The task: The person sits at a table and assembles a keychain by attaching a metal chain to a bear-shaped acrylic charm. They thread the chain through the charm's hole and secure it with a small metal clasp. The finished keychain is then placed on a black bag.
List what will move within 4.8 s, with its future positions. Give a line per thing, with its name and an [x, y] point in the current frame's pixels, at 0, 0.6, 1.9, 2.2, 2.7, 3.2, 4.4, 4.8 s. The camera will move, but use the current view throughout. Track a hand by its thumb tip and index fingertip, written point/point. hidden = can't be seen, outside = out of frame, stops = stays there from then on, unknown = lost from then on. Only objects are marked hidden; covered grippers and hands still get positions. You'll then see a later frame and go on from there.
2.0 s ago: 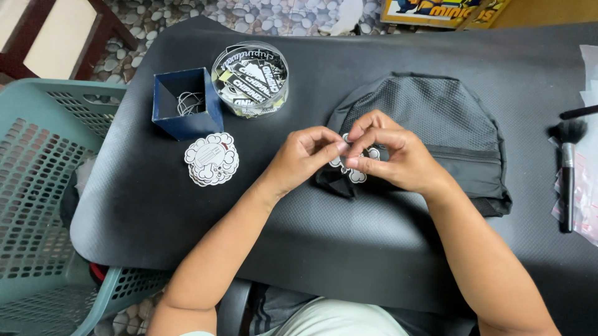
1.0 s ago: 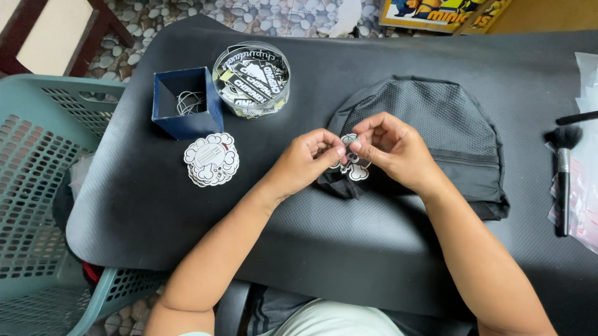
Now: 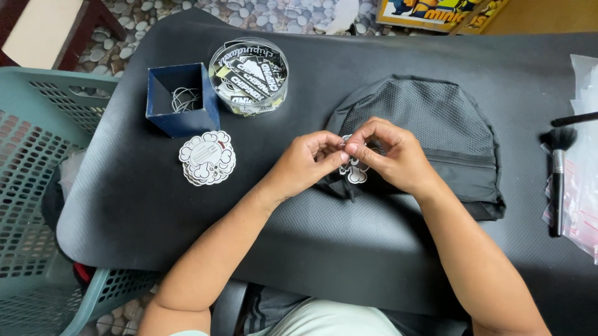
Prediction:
left hand: [347, 157]/[348, 149] [345, 154]/[346, 147] [339, 153]/[336, 153] [339, 149]/[337, 153] [342, 151]/[344, 151] [343, 149]/[345, 149] [337, 146]/[335, 143] [339, 143]/[335, 133]
right hand: [347, 150]/[351, 146] [345, 151]/[345, 146] [349, 156]/[345, 136] [344, 163]/[338, 142] [344, 160]/[338, 142] [347, 155]/[344, 138] [350, 146]/[348, 141] [351, 150]/[354, 140]

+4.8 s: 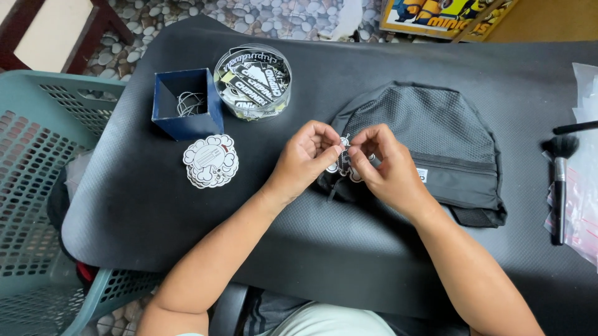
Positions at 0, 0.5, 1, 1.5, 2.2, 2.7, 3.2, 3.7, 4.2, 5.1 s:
left hand: [340, 149]/[337, 138] [339, 150]/[336, 136] [340, 153]/[341, 143] [339, 151]/[340, 146] [341, 158]/[341, 151] [346, 164]/[346, 156] [346, 163]/[346, 157] [341, 158]/[340, 155] stops
right hand: [352, 155]/[356, 146] [351, 149]/[353, 148] [351, 149]/[349, 150] [353, 147]/[351, 149] [345, 154]/[345, 155] [346, 156]/[347, 154] [346, 153]/[346, 143] [346, 152]/[347, 149] [342, 165]/[344, 154] [341, 163]/[342, 155]

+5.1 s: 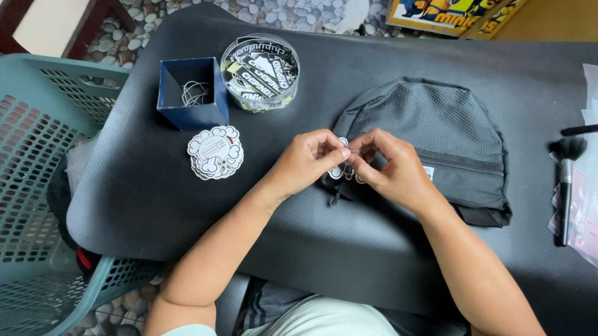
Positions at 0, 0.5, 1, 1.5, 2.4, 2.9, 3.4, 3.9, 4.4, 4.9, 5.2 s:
left hand: [346, 153]/[348, 150] [348, 154]/[349, 149] [345, 150]/[346, 147] [344, 154]/[345, 151] [344, 151]/[345, 151] [343, 152]/[345, 152] [342, 155]/[344, 151] [347, 156]/[347, 151] [345, 149]/[348, 150] [349, 152]/[355, 152] [352, 154]/[360, 151]
right hand: [348, 158]/[350, 150] [352, 157]/[354, 144] [349, 156]/[351, 148] [350, 151]/[350, 146] [348, 160]/[350, 154] [346, 161]/[349, 158] [353, 156]/[349, 158] [351, 160]/[352, 155] [354, 156]/[352, 154] [356, 164]/[356, 158] [358, 166]/[358, 157]

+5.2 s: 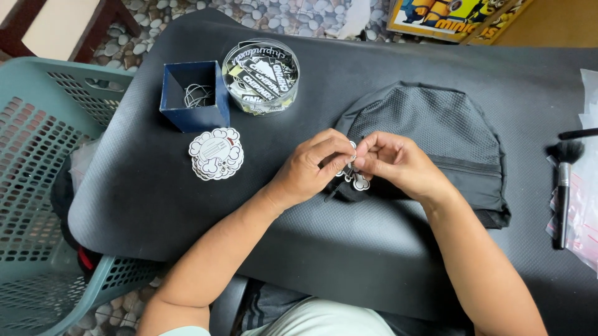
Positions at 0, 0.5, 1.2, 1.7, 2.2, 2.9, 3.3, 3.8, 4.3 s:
left hand: [350, 155]/[358, 153] [357, 162]/[359, 162] [358, 165]/[358, 165] [358, 164]/[359, 160] [353, 160]/[355, 157] stops

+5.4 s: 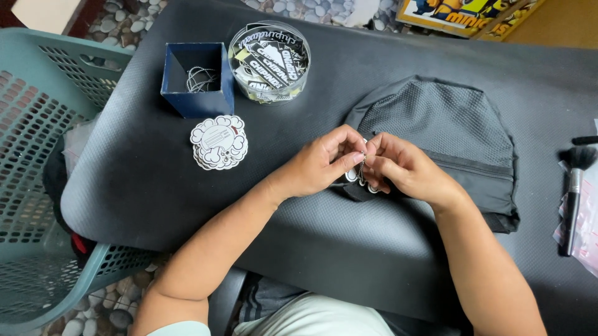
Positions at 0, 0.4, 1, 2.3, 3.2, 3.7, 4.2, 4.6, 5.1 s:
left hand: [360, 155]/[364, 151] [361, 155]/[364, 151] [363, 152]/[365, 147] [359, 146]/[361, 140] [361, 146]/[363, 135] [359, 145]/[360, 132] [360, 150]/[359, 132] [358, 157]/[359, 136] [358, 150]/[359, 131]
right hand: [368, 162]/[364, 162] [368, 162]/[365, 163] [371, 158]/[374, 152] [365, 154]/[372, 148] [361, 153]/[381, 153] [366, 150]/[383, 149] [366, 156]/[382, 152] [368, 156]/[379, 150] [366, 156]/[373, 148]

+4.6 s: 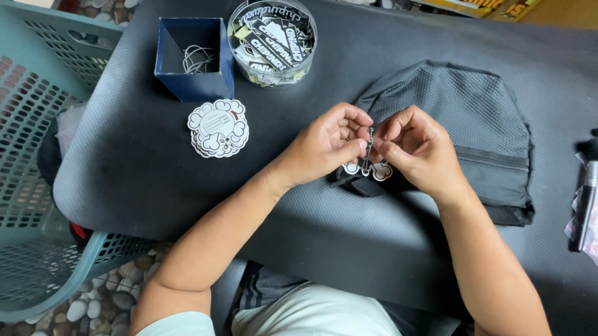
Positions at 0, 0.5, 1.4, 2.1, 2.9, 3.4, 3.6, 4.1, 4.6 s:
left hand: [366, 146]/[368, 123] [367, 139]/[369, 118] [368, 138]/[368, 117] [363, 132]/[366, 123] [365, 133]/[363, 128] [364, 139]/[368, 116] [364, 137]/[372, 127] stops

